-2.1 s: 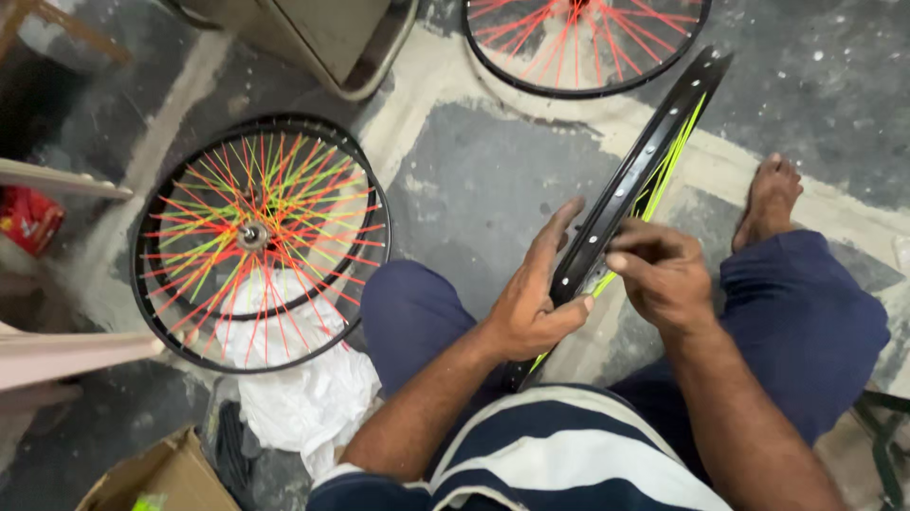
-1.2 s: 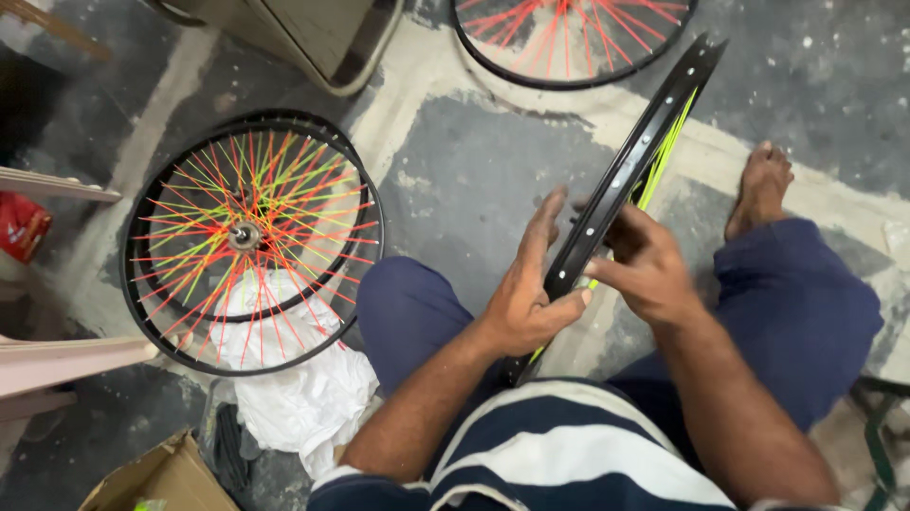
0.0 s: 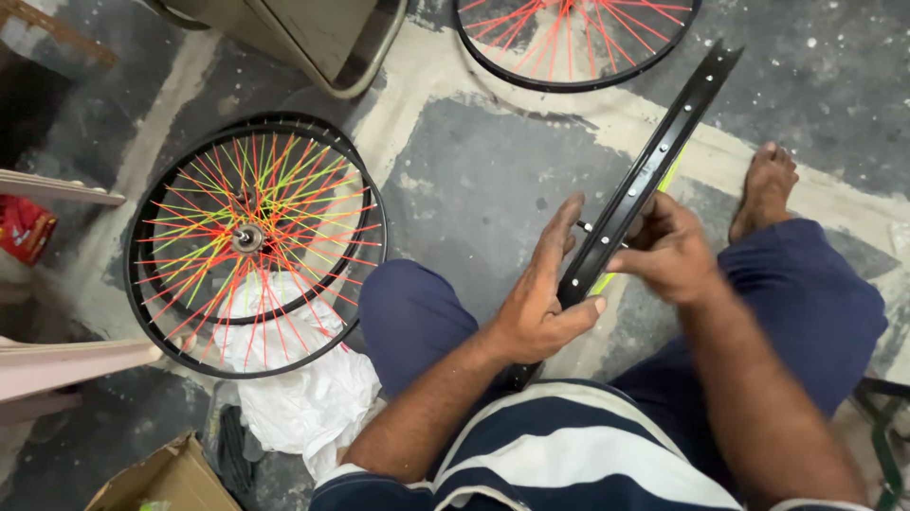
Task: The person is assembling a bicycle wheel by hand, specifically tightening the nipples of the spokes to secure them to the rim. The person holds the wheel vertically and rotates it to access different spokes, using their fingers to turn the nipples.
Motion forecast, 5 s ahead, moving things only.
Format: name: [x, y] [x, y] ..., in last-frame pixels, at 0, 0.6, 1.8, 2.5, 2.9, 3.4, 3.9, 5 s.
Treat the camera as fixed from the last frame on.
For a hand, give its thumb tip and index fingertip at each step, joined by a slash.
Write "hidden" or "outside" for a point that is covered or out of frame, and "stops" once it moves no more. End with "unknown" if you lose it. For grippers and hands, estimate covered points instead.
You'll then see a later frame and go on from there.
left hand: [597, 304]/[568, 201] [599, 293]/[565, 191] [601, 305]/[571, 205] [600, 302]/[560, 200] [603, 304]/[565, 200] [604, 305]/[572, 202] [592, 301]/[557, 201] [584, 291]/[554, 200]
right hand: [610, 259]/[613, 211] [596, 258]/[611, 235] [613, 269]/[608, 219] [626, 260]/[599, 227] [607, 276]/[621, 243] [594, 249]/[621, 229] [621, 264]/[585, 229] [602, 253]/[591, 241]

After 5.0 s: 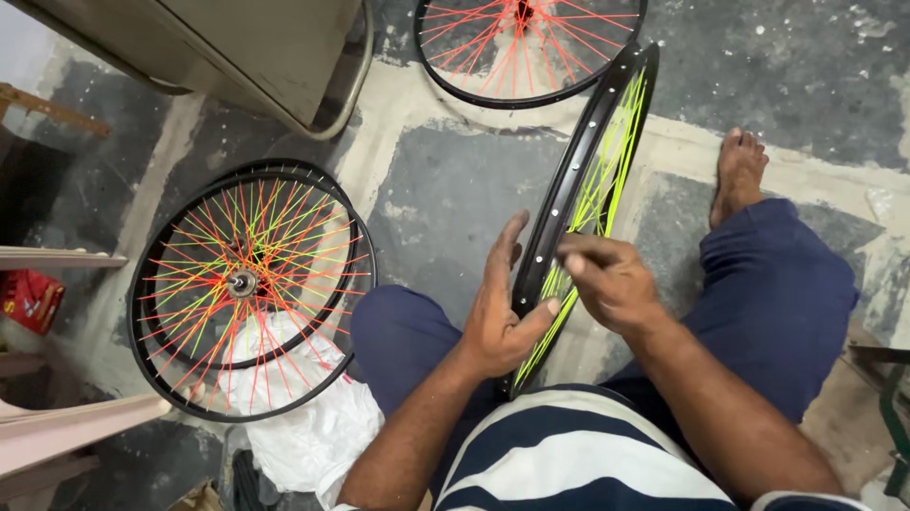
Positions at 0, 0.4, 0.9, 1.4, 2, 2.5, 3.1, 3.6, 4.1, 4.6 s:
small metal spoke wrench: hidden [560, 282] hidden hidden [577, 265] [570, 267] hidden hidden hidden hidden
left hand: [550, 302]/[513, 218] [563, 308]/[510, 218] [572, 313]/[522, 220] [562, 315]/[515, 224] [584, 347]/[523, 224] [584, 344]/[518, 223] [584, 342]/[516, 222] [576, 330]/[513, 229] stops
right hand: [573, 262]/[563, 252] [572, 279]/[572, 257] [555, 273]/[550, 243] [547, 283]/[530, 259] [557, 277]/[564, 235] [536, 255]/[565, 248] [560, 259]/[579, 239] [590, 284]/[559, 256] [572, 273]/[571, 256] [559, 282]/[533, 255]

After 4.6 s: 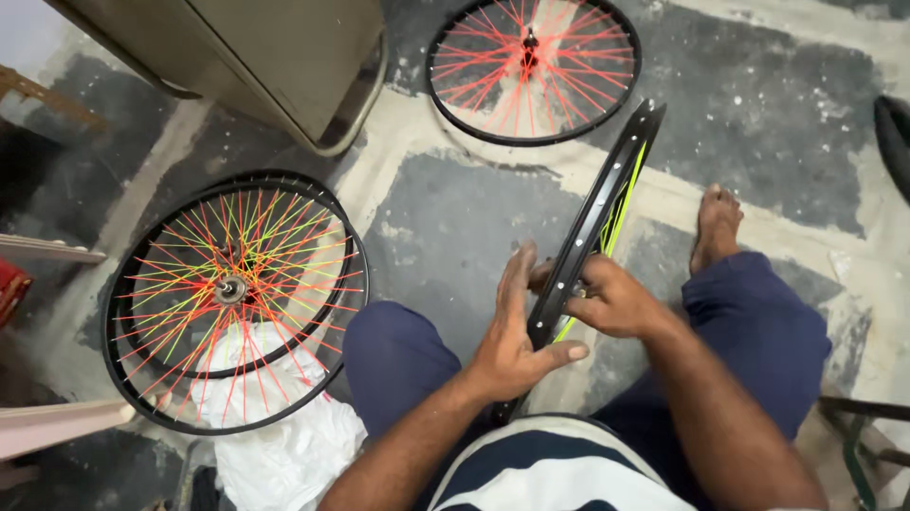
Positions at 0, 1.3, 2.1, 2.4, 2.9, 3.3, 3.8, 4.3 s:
left hand: [579, 356]/[521, 257] [557, 335]/[545, 249] [567, 347]/[535, 259] [552, 354]/[516, 262] [570, 326]/[538, 241] [579, 327]/[545, 240] [596, 334]/[561, 241] [594, 332]/[550, 234]
right hand: [562, 306]/[539, 279] [584, 280]/[591, 260] [574, 278]/[573, 256] [580, 302]/[548, 282] [578, 291]/[570, 276] [564, 295]/[572, 273] [576, 281]/[567, 265] [552, 278]/[569, 261]

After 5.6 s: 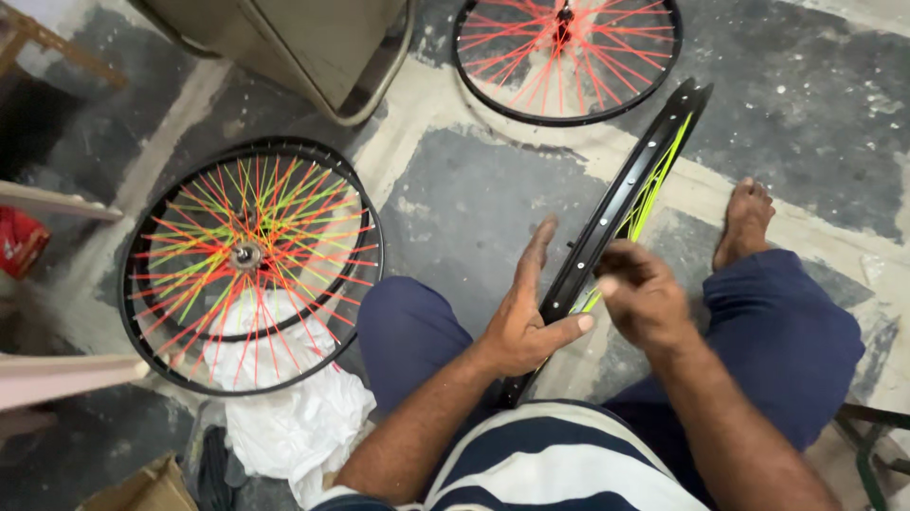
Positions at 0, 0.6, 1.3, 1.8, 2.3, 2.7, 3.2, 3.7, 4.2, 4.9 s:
left hand: [588, 320]/[544, 223] [599, 324]/[556, 223] [596, 324]/[548, 222] [602, 335]/[557, 233] [604, 332]/[560, 232] [600, 327]/[557, 231] [605, 333]/[565, 233] [603, 331]/[564, 235] [601, 322]/[561, 230] [604, 327]/[560, 226]
right hand: [601, 284]/[608, 252] [589, 280]/[592, 241] [611, 286]/[585, 260] [620, 288]/[602, 257] [583, 286]/[582, 256] [604, 284]/[583, 252] [626, 286]/[604, 252] [590, 291]/[577, 260] [588, 271]/[597, 248] [599, 295]/[603, 260]

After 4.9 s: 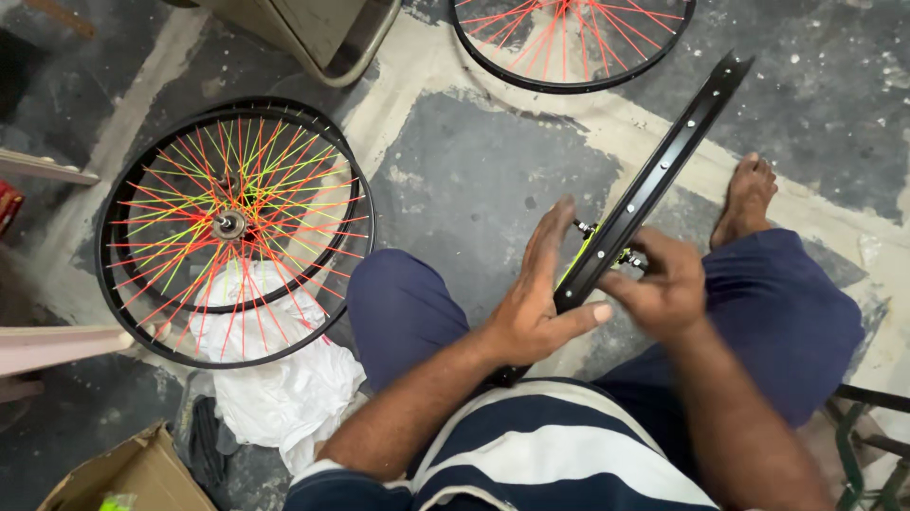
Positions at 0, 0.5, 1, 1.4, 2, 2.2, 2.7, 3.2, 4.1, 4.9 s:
left hand: [608, 315]/[567, 208] [597, 301]/[594, 205] [594, 312]/[569, 212] [597, 310]/[565, 210] [597, 312]/[564, 209] [602, 310]/[566, 207] [602, 312]/[558, 206] [585, 305]/[547, 209] [593, 305]/[551, 207] [600, 309]/[567, 212]
right hand: [602, 281]/[608, 245] [614, 266]/[631, 234] [593, 255]/[612, 220] [585, 258]/[598, 226] [604, 284]/[624, 254] [585, 244]/[610, 216] [592, 244]/[608, 219] [604, 270]/[583, 232] [593, 255]/[602, 241] [581, 241]/[591, 227]

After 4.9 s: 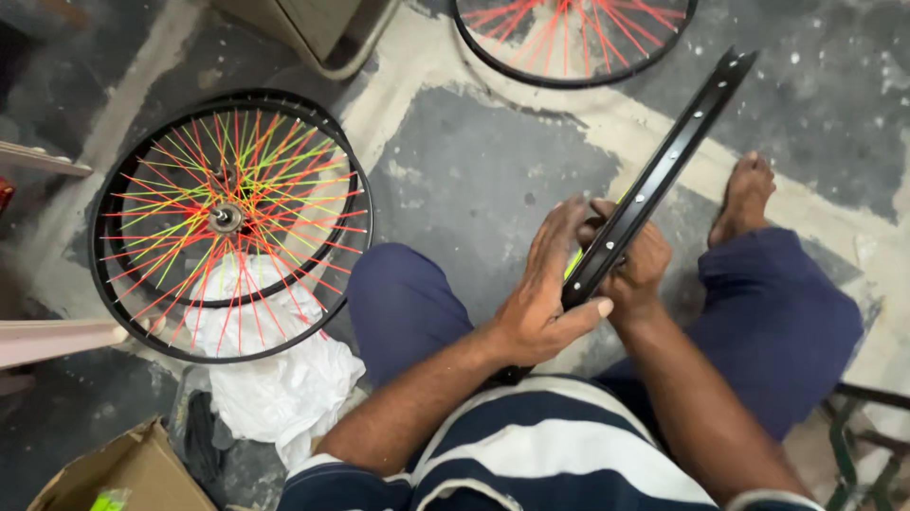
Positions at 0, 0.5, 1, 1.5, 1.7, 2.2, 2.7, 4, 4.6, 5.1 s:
left hand: [600, 305]/[568, 207] [599, 305]/[566, 207] [602, 308]/[570, 209] [599, 307]/[570, 209] [596, 306]/[565, 208] [595, 298]/[556, 196] [585, 289]/[585, 192] [588, 309]/[557, 209] [595, 310]/[565, 211] [595, 309]/[567, 212]
right hand: [581, 235]/[591, 222] [587, 243]/[610, 225] [628, 263]/[596, 231] [584, 252]/[587, 216] [574, 241]/[578, 218] [595, 268]/[590, 232] [618, 248]/[626, 228] [605, 260]/[606, 218] [580, 237]/[597, 229] [598, 273]/[600, 231]

